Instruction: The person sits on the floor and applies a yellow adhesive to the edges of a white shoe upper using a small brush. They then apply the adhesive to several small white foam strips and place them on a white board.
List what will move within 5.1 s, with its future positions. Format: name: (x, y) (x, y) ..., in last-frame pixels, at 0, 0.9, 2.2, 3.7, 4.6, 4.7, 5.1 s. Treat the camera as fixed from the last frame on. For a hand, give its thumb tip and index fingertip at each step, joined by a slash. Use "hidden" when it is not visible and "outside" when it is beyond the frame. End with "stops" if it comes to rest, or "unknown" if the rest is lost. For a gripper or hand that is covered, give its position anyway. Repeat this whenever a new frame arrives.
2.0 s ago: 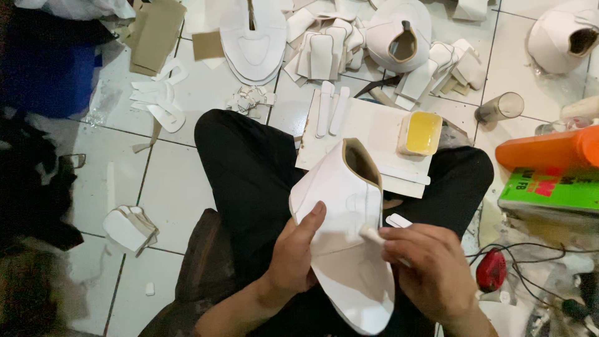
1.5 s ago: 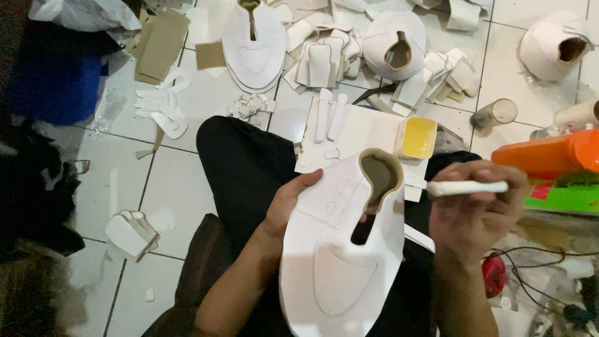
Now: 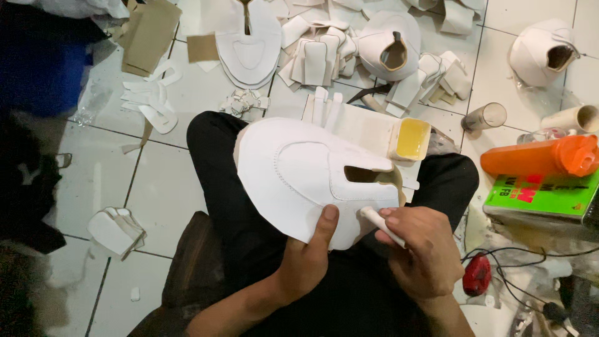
white shoe upper: (316, 183) (315, 185) (328, 174) (296, 162) (301, 155) (302, 157) (306, 155)
small white glue brush: (382, 225) (376, 218) (448, 233) (429, 134) (426, 159) (415, 166) (485, 188)
left hand: (335, 215)/(334, 188) (337, 218)/(338, 191) (339, 227)/(336, 191) (321, 208)/(316, 188) (329, 201)/(318, 181) (329, 203)/(318, 181) (335, 215)/(330, 187)
right hand: (383, 235)/(392, 228) (372, 231)/(379, 226) (461, 246)/(476, 221) (427, 140)/(434, 135) (419, 164)/(427, 162) (415, 169)/(424, 166) (484, 197)/(496, 195)

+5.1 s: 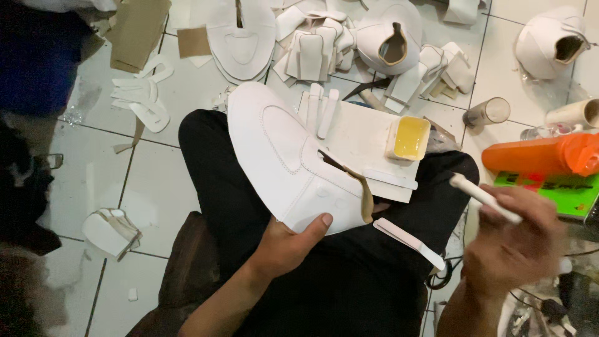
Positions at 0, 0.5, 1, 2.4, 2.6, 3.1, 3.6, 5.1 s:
white shoe upper: (298, 161) (301, 174) (298, 174) (283, 93) (315, 49) (337, 12) stops
small white glue brush: (484, 198) (378, 226) (369, 230) (489, 226) (486, 223) (482, 203) (453, 196) (406, 190)
white foam strip: (314, 107) (314, 107) (314, 107) (314, 107) (314, 107) (314, 107) (321, 105) (350, 201)
left hand: (328, 223)/(324, 192) (342, 239)/(345, 206) (340, 236)/(345, 208) (248, 109)/(261, 92) (265, 46)/(292, 36) (304, 15)/(312, 27) (322, 103)/(306, 98) (360, 193)/(363, 196)
right hand: (483, 208)/(496, 205) (384, 236)/(393, 231) (386, 239)/(380, 235) (504, 233)/(511, 225) (501, 235)/(508, 222) (494, 213)/(499, 206) (466, 204)/(470, 195) (411, 200)/(416, 189)

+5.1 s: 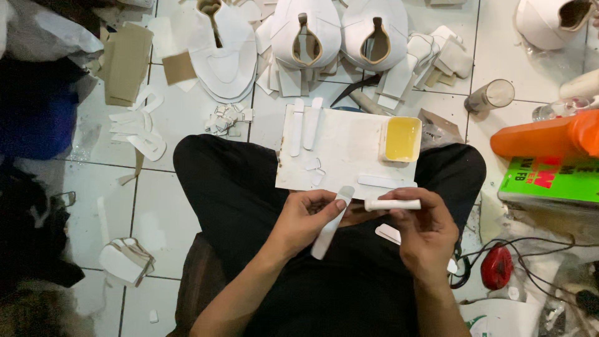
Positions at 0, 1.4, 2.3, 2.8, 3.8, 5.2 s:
small white glue brush: (391, 204) (375, 222) (424, 177) (419, 187) (426, 140) (451, 196)
white foam strip: (331, 223) (332, 227) (314, 212) (323, 136) (332, 129) (332, 129)
white foam strip: (297, 126) (297, 126) (297, 126) (297, 126) (289, 122) (275, 233)
left hand: (346, 209)/(351, 211) (349, 215)/(357, 220) (327, 194)/(328, 189) (343, 117)/(336, 122) (292, 124)/(284, 116) (304, 199)/(301, 204)
right hand: (396, 214)/(402, 202) (396, 231)/(374, 226) (424, 185)/(421, 179) (423, 194)/(423, 186) (420, 149)/(430, 143) (453, 207)/(478, 193)

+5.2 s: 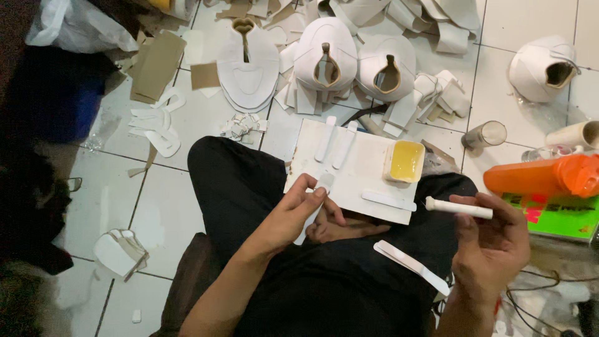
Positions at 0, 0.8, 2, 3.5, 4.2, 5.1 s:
small white glue brush: (458, 208) (396, 245) (374, 251) (382, 246) (371, 241) (405, 225)
white foam strip: (314, 208) (340, 247) (340, 250) (341, 251) (337, 256) (337, 250)
left hand: (325, 196)/(320, 202) (357, 244)/(357, 249) (358, 251)/(362, 255) (357, 243)/(366, 233) (356, 245)/(366, 236) (353, 242)/(362, 232)
right hand: (459, 217)/(482, 206) (398, 256)/(412, 238) (378, 260)/(374, 250) (385, 251)/(379, 243) (385, 244)/(376, 235) (408, 234)/(409, 227)

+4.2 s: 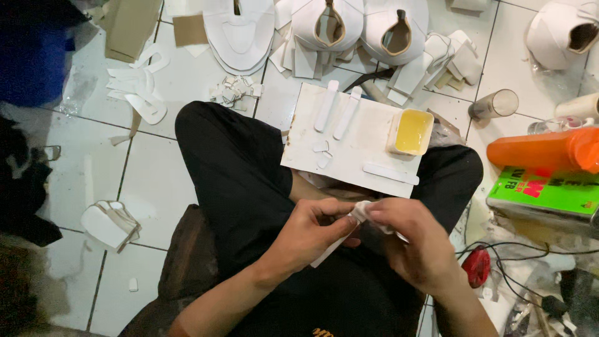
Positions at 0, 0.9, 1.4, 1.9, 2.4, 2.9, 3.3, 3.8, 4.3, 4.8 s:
small white glue brush: (376, 221) (414, 204) (379, 209) (463, 180) (466, 174) (490, 189) (492, 209) (498, 218) (467, 137) (461, 155)
white foam strip: (339, 236) (338, 229) (337, 231) (360, 133) (364, 119) (369, 116) stops
white foam strip: (390, 173) (390, 173) (390, 173) (390, 173) (390, 173) (390, 173) (392, 175) (359, 180) (371, 160) (374, 166)
square tub of yellow adhesive: (411, 132) (411, 132) (411, 132) (411, 132) (411, 132) (411, 132) (411, 132) (411, 132) (415, 134) (419, 148)
left hand: (359, 225)/(369, 214) (355, 221)/(365, 209) (355, 222)/(365, 209) (369, 130)/(364, 131) (369, 110)/(364, 113) (387, 156)/(379, 150) (402, 191)/(404, 179) (363, 163)/(364, 179) (376, 133)/(384, 143) (380, 145)/(385, 156)
right hand: (390, 224)/(382, 215) (416, 214)/(418, 207) (399, 217)/(390, 207) (468, 188)/(483, 180) (468, 182)/(481, 175) (493, 195)/(507, 191) (496, 215)/(510, 212) (500, 223)/(518, 221) (480, 147)/(476, 136) (469, 164)/(469, 152)

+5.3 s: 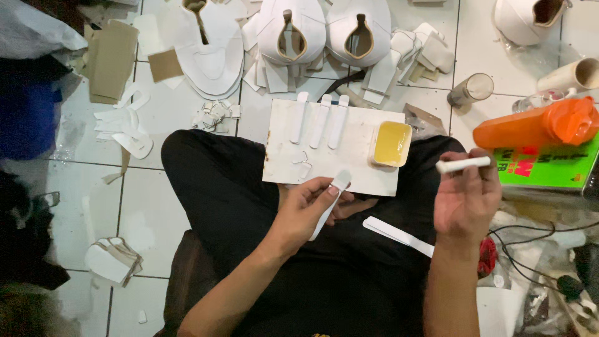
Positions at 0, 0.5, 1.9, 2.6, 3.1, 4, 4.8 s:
small white glue brush: (462, 165) (368, 237) (368, 248) (363, 242) (395, 202) (409, 151) (429, 195)
white foam strip: (328, 204) (336, 233) (336, 243) (332, 248) (322, 253) (315, 222) (321, 224)
left hand: (338, 194)/(346, 192) (349, 239)/(358, 236) (349, 245)/(358, 252) (346, 248)/(361, 240) (340, 242)/(351, 234) (328, 209)/(329, 200) (337, 210)/(341, 202)
right hand: (469, 173)/(473, 157) (368, 243)/(367, 238) (375, 255)/(362, 251) (381, 245)/(364, 242) (405, 209)/(395, 200) (403, 159)/(410, 152) (420, 201)/(432, 193)

